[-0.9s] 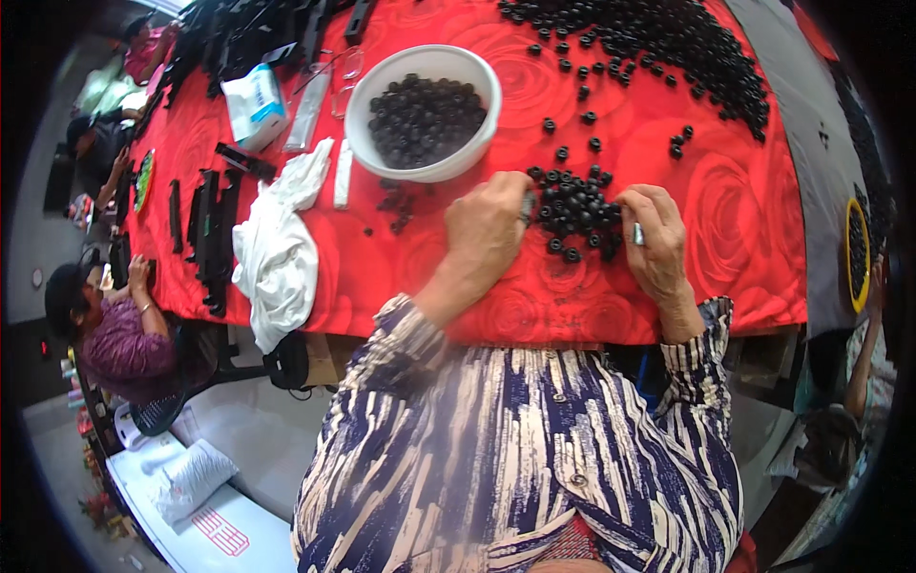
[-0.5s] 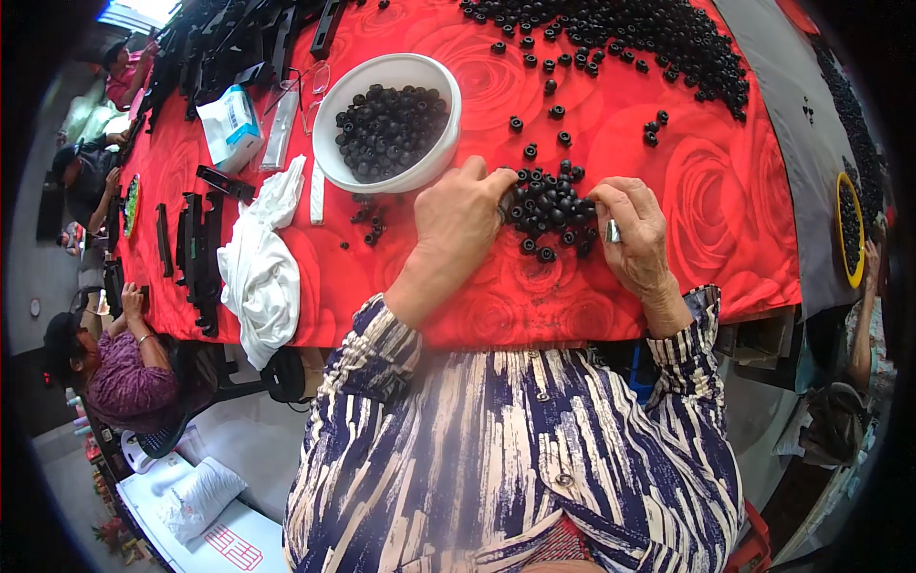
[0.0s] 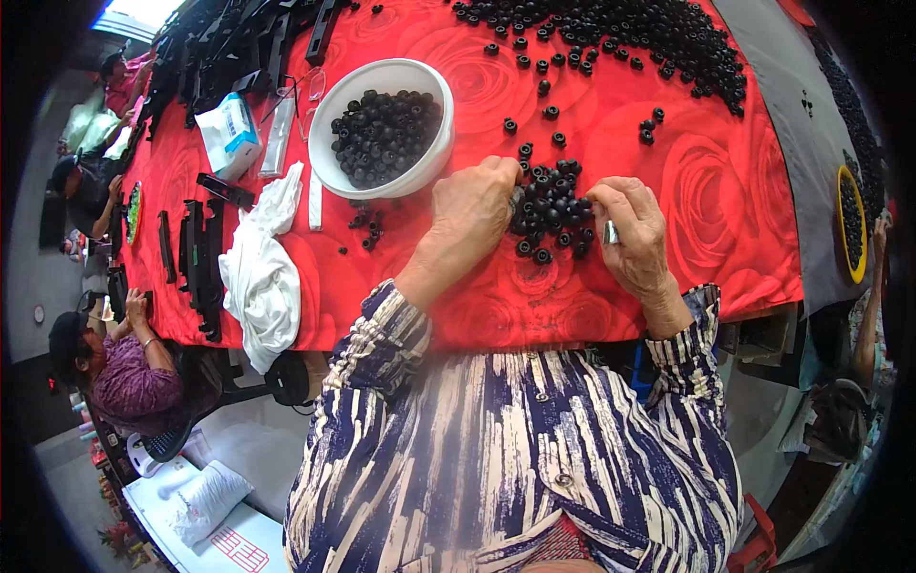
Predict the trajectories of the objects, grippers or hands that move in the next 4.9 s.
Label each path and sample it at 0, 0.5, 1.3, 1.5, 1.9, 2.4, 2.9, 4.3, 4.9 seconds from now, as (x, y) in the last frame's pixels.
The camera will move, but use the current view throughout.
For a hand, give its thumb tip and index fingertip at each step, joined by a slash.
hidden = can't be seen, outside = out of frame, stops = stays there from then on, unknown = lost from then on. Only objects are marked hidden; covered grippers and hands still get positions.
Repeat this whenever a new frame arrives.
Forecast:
small metal trimming knife: (610, 232) (626, 222) (606, 283) (612, 285) (614, 315) (594, 339) (603, 387) (584, 296) (574, 295)
black plastic bead: (542, 256) (542, 256) (542, 256) (540, 263) (534, 280) (539, 330) (544, 342) (552, 307) (554, 303)
left hand: (510, 192)/(505, 179) (417, 235)/(410, 222) (511, 267)/(517, 249) (538, 261)/(548, 244) (523, 275)/(537, 268) (534, 343)/(542, 335) (521, 333)/(546, 330) (531, 311)/(555, 294) (532, 305)/(554, 289)
right hand: (597, 211)/(593, 191) (608, 193)/(606, 178) (589, 255)/(593, 242) (596, 254)/(602, 243) (572, 287)/(580, 261) (538, 338)/(539, 307) (536, 359)/(547, 331) (575, 312)/(575, 278) (572, 310)/(574, 287)

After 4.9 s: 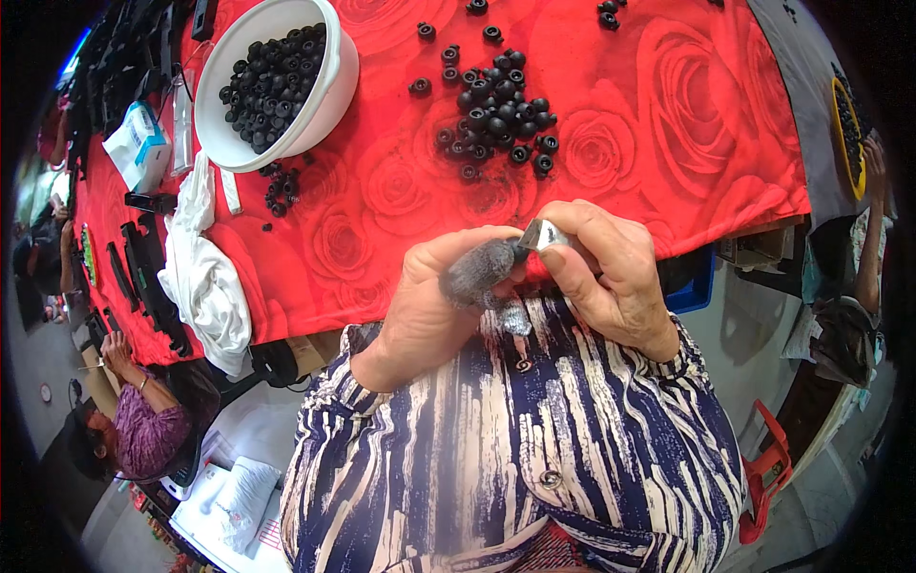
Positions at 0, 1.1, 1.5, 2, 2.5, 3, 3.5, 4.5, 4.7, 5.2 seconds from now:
small metal trimming knife: (544, 235) (560, 262) (553, 311) (567, 258) (539, 252) (544, 256) (543, 285) (572, 317) (590, 271) (568, 253)
black plastic bead: (517, 251) (519, 262) (522, 259) (521, 269) (523, 273) (526, 276) (527, 298) (518, 262) hidden hidden
left hand: (487, 258)/(516, 231) (494, 254)/(517, 259) (489, 249)/(521, 246) (494, 277)/(520, 258) (496, 282)/(520, 261) (498, 275)/(525, 261) (504, 292)/(530, 285) (495, 264)/(512, 267) (297, 181)/(287, 160) (412, 174)/(420, 155)
right hand: (543, 255)/(543, 225) (514, 281)/(509, 240) (520, 291)/(520, 243) (550, 280)/(541, 245) (546, 269)/(534, 239) (547, 272)/(537, 243) (545, 296)/(539, 255) (520, 275)/(532, 266) (546, 239)/(563, 238) (540, 230)/(553, 223)

